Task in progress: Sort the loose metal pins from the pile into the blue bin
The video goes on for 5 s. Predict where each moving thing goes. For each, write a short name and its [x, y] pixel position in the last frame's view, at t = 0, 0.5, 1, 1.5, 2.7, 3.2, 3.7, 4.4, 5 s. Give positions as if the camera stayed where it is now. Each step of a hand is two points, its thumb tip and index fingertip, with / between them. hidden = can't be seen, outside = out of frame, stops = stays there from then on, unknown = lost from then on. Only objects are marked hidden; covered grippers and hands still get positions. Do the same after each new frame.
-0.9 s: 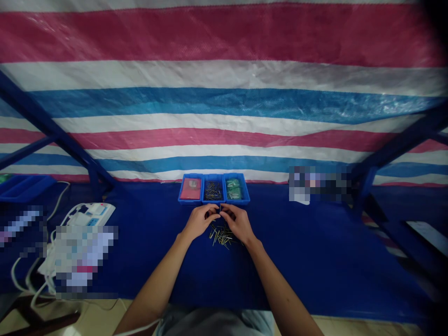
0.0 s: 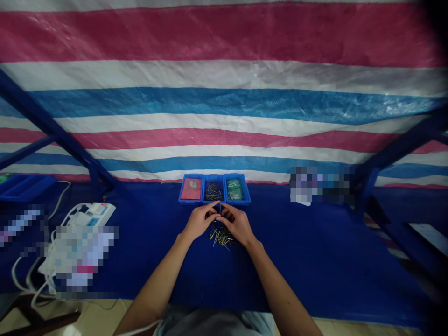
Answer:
left hand: [218, 214]/[220, 202] [217, 215]/[220, 202] [217, 215]/[221, 201] [218, 213]/[219, 211] [218, 213]/[219, 215] stops
right hand: [217, 218]/[219, 203] [217, 218]/[218, 204] [217, 218]/[219, 204] [224, 210]/[221, 203] [225, 213]/[221, 214] [223, 213]/[218, 212] [223, 214]/[219, 213] [222, 214]/[219, 213] [223, 212]/[221, 218]

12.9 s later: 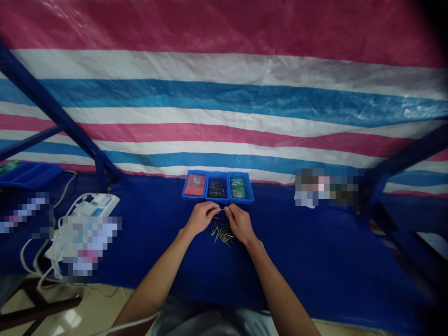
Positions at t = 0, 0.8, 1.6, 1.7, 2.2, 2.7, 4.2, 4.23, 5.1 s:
thin metal pin: [223, 209] [222, 209] [217, 202] [211, 197] hidden hidden hidden hidden hidden
left hand: [220, 209]/[221, 211] [219, 208]/[220, 211] [214, 203]/[215, 205] [209, 199]/[209, 198] [212, 200]/[212, 197] [217, 206]/[219, 204] [222, 211]/[223, 208] [222, 211]/[223, 209] [221, 211]/[222, 214]

